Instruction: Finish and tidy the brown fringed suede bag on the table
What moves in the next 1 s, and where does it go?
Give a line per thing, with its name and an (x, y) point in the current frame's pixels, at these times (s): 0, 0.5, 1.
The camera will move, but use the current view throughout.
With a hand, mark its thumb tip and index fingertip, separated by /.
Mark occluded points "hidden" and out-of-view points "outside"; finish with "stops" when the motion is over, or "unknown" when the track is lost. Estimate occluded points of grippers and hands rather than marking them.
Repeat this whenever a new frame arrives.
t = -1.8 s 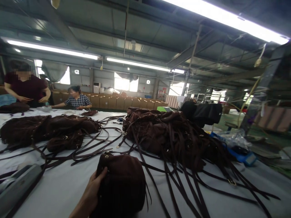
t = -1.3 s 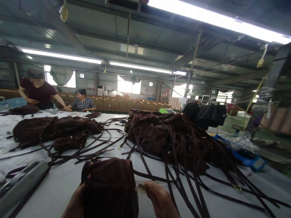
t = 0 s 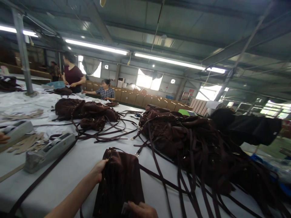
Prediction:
left hand: (111, 158)/(113, 155) (138, 187)/(139, 193) (134, 179)/(139, 183)

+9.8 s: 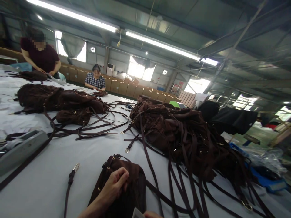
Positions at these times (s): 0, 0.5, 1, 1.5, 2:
brown fringed suede bag: (122, 189) (119, 188) (122, 187) (124, 180) (116, 185)
small pale comb: hidden hidden (144, 183) (154, 185) (152, 185)
left hand: (129, 169)/(126, 178) (134, 193)/(128, 203) (111, 183)/(110, 174) (108, 175)/(108, 174) (97, 169)/(105, 169)

